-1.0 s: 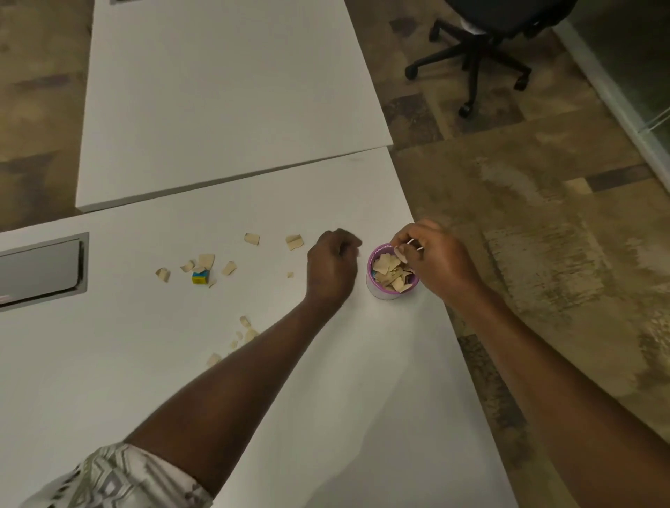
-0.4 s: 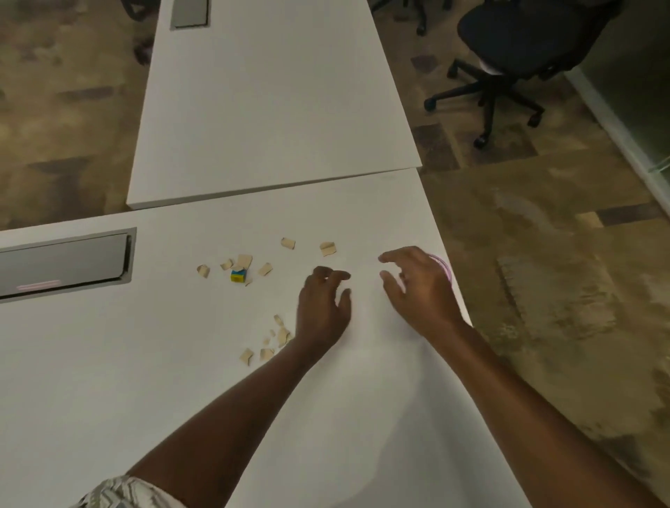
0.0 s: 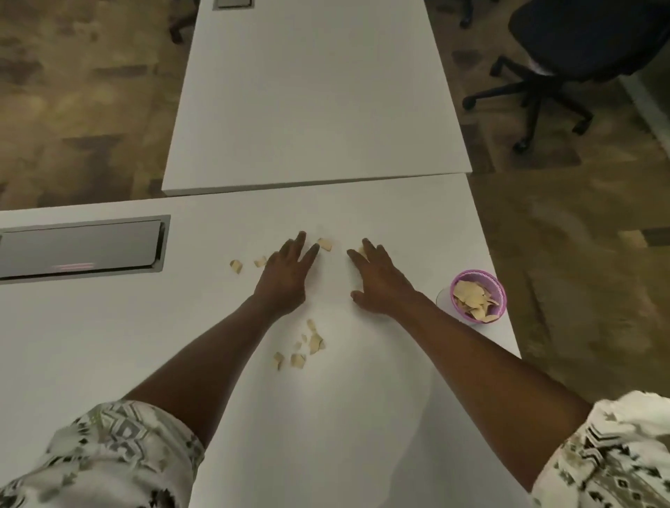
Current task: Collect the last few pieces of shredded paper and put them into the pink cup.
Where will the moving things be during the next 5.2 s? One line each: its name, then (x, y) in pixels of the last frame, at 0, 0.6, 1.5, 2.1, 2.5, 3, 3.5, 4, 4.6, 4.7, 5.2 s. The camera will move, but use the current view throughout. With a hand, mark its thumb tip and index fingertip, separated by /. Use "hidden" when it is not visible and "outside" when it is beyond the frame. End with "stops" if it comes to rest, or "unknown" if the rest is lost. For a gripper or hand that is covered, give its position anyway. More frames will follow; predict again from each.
tan paper scrap: (325, 244) (368, 258) (455, 288) hidden hidden hidden hidden hidden hidden hidden hidden
folded tan paper scrap: (363, 251) (405, 264) (485, 289) (467, 292) hidden hidden hidden hidden hidden hidden hidden
bunch of tan paper scraps: (289, 360) (289, 360) (289, 360) (289, 360) (297, 354) (306, 347) (315, 341) (442, 292) hidden hidden hidden
bunch of small tan paper scraps: (315, 340) (315, 340) (315, 340) (315, 340) (315, 340) (306, 332) (345, 327) (461, 292) (470, 297) hidden hidden
left hand: (293, 278)/(312, 242) (302, 285)/(314, 280) (455, 293)/(465, 285) (433, 297)/(438, 290) (302, 360)/(281, 335) (297, 355)/(303, 344) (311, 342)/(317, 344) (442, 289)/(444, 291) (441, 317)/(437, 292) (401, 332)/(398, 312) (277, 360)/(273, 345)
right hand: (355, 292)/(353, 250) (371, 318)/(357, 314) (491, 294)/(489, 287) (478, 290)/(475, 283) (340, 350)/(351, 311) (320, 351)/(307, 334) (349, 331)/(347, 336) (471, 295)/(467, 291) (481, 300)/(480, 287) (433, 311)/(433, 298) (327, 348)/(342, 314)

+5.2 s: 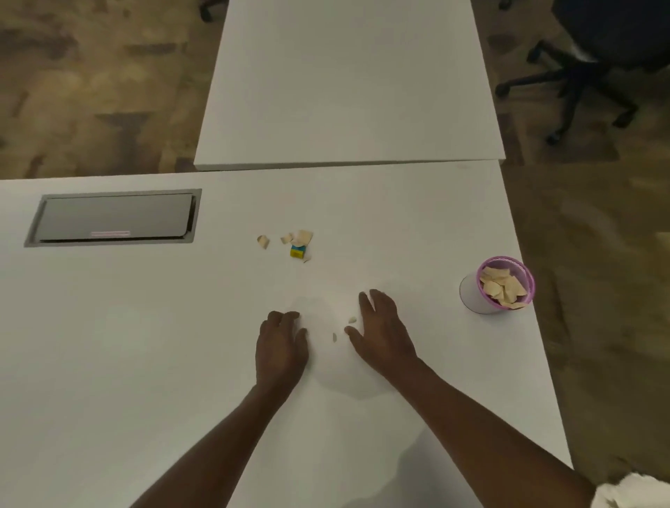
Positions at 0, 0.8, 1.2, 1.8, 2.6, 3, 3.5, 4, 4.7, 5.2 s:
small blue, green and yellow block: (298, 251) hidden hidden (372, 336) (500, 286) (489, 289) stops
large tan paper scrap: (305, 237) (307, 238) (324, 282) (335, 319) (335, 319) (335, 319) (338, 319) (344, 324) (386, 304) (419, 288)
left hand: (300, 333)/(297, 319) (313, 268)/(311, 240) (314, 310)/(320, 303) (380, 347)/(382, 340) (511, 301)/(531, 275) (464, 292)/(469, 273) (332, 337)/(335, 324) (326, 338)/(337, 317) (322, 335)/(335, 331) (420, 290)/(414, 291)
right hand: (349, 325)/(365, 294) (363, 361)/(343, 345) (381, 364)/(365, 366) (459, 330)/(456, 328) (541, 288)/(528, 279) (517, 296)/(513, 284) (408, 386)/(420, 345) stops

